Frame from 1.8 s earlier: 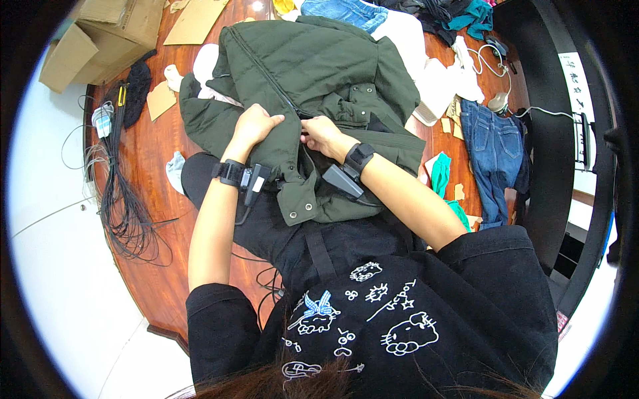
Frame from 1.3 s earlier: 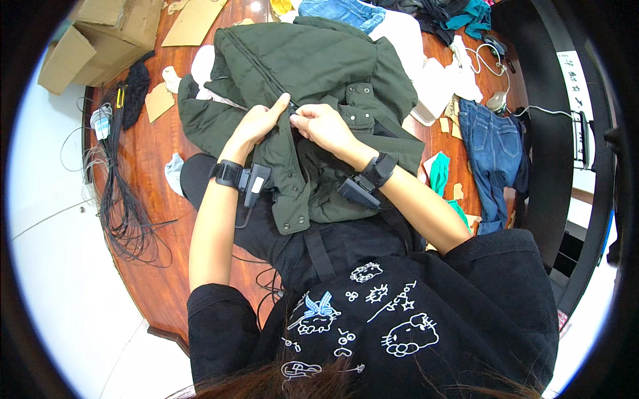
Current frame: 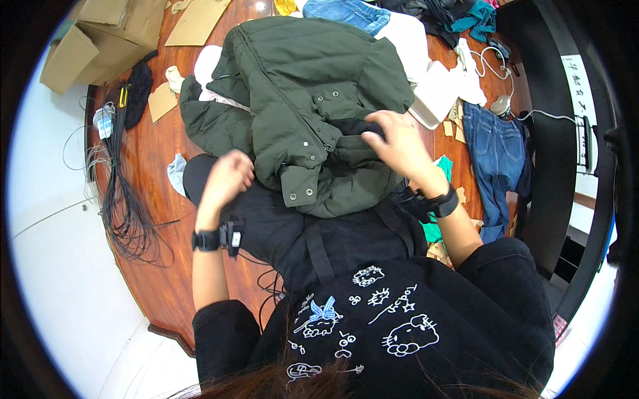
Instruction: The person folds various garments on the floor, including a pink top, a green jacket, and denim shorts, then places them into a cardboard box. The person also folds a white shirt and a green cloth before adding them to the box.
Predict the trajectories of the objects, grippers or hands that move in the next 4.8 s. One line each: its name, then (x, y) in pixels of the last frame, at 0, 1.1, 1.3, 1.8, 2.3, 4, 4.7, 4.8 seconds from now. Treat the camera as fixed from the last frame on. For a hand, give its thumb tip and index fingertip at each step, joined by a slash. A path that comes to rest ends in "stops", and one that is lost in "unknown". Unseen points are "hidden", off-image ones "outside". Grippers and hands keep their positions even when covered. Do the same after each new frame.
dark green puffer jacket: (305, 105) (281, 129) (268, 127) (271, 123) (251, 145) outside hidden hidden
left hand: (249, 161)/(251, 166) (139, 160)/(131, 148) (159, 183)/(151, 162) (230, 220)/(215, 209) (164, 279)/(157, 259) outside unknown
right hand: (367, 136)/(372, 120) (446, 192)/(440, 179) (358, 246)/(336, 229) (358, 136)/(373, 120) (375, 87)/(381, 94) unknown

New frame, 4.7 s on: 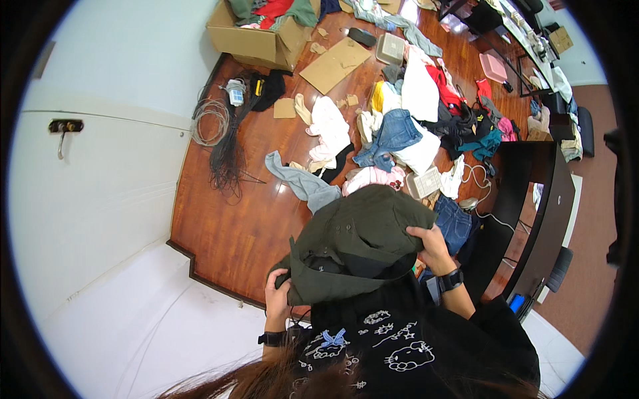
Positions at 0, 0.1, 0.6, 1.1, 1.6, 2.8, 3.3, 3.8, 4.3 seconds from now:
dark green puffer jacket: (357, 239) (350, 230) (305, 157) outside outside outside outside (264, 2) (267, 23)
left hand: (291, 282)/(288, 271) (288, 278)/(286, 269) (232, 212)/(229, 203) outside unknown
right hand: (409, 230)/(408, 214) (409, 223)/(409, 206) (379, 142)/(374, 128) outside unknown

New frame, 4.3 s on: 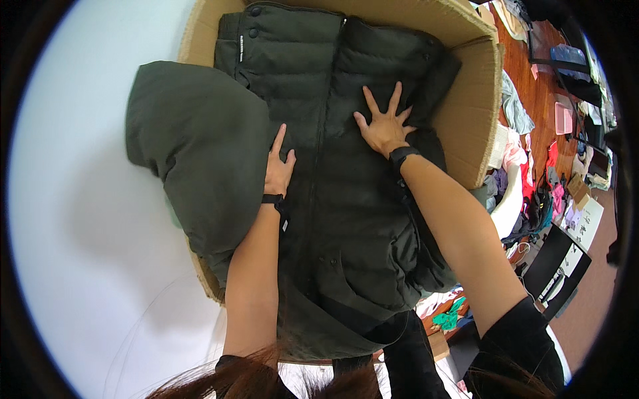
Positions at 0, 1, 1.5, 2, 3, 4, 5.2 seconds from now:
dark green puffer jacket: (319, 175) (340, 167) (335, 170) (333, 168) (328, 172) (330, 136) (348, 159)
left hand: (292, 152)/(283, 124) (314, 157)/(303, 133) (295, 181)/(290, 174) (282, 202)/(270, 183) (328, 263)/(298, 219) (320, 258)/(300, 235) (303, 243)/(283, 197)
right hand: (357, 117)/(366, 91) (347, 103)/(361, 81) (292, 131)/(324, 96) (289, 137)/(305, 109) (270, 105)/(254, 59) (262, 106)/(261, 65) (293, 181)/(278, 142)

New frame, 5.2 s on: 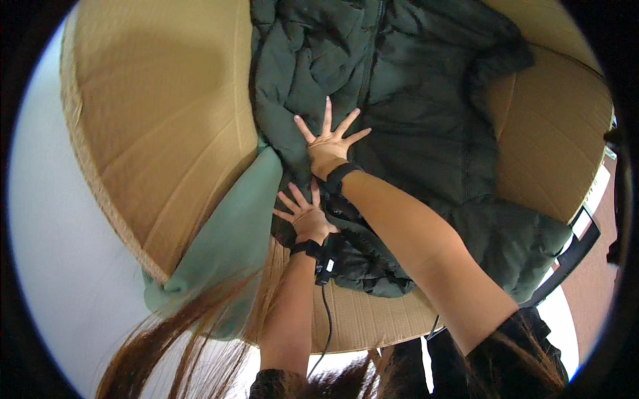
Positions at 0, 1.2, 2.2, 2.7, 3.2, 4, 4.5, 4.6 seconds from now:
dark green puffer jacket: (384, 130) (451, 184) (427, 172) (389, 149) (386, 152) (363, 137) (355, 128) (354, 122)
left hand: (340, 231)/(309, 180) (333, 214)/(302, 160) (438, 176)/(434, 154) (434, 183)/(428, 159) (437, 199)/(422, 172) (396, 216)/(371, 198) (388, 218)/(363, 208) (385, 216)/(360, 206)
right hand: (322, 163)/(296, 117) (499, 290)/(509, 276) (591, 245)/(600, 233) (524, 66)/(545, 38) (456, 142)/(443, 78) (434, 127)/(399, 86) (428, 114)/(393, 93) (426, 115)/(392, 94)

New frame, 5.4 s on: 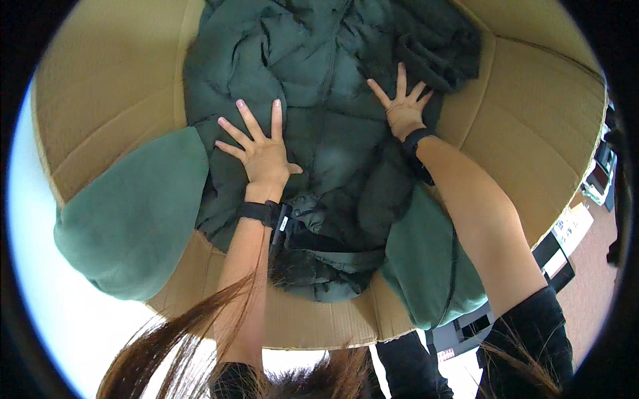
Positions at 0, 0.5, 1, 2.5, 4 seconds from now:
dark green puffer jacket: (321, 130) (334, 125) (327, 129) (306, 146) (306, 146)
light pink shorts: hidden hidden hidden (467, 333) (405, 254)
left hand: (293, 168)/(275, 97) (290, 155)/(269, 104) (295, 158)/(277, 99) (411, 312)/(433, 298) (373, 286)/(369, 278)
right hand: (401, 111)/(367, 79) (393, 119)/(370, 80) (328, 149)/(339, 90) (435, 333)/(437, 320) (395, 262)/(390, 261)

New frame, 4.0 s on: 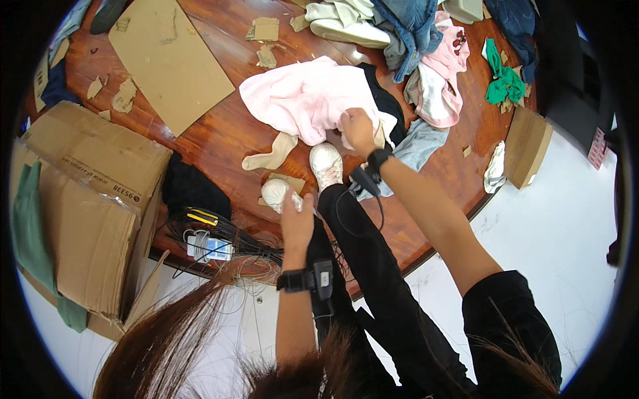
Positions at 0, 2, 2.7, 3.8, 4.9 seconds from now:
light pink shorts: (308, 98) (318, 267) (318, 303) outside (69, 222)
left hand: (305, 191)/(292, 186) (283, 316)/(287, 306) (364, 353)/(353, 329) outside (125, 280)/(126, 266)
right hand: (344, 113)/(347, 118) (409, 320)/(420, 281) (403, 289)/(369, 279) outside (50, 192)/(47, 158)

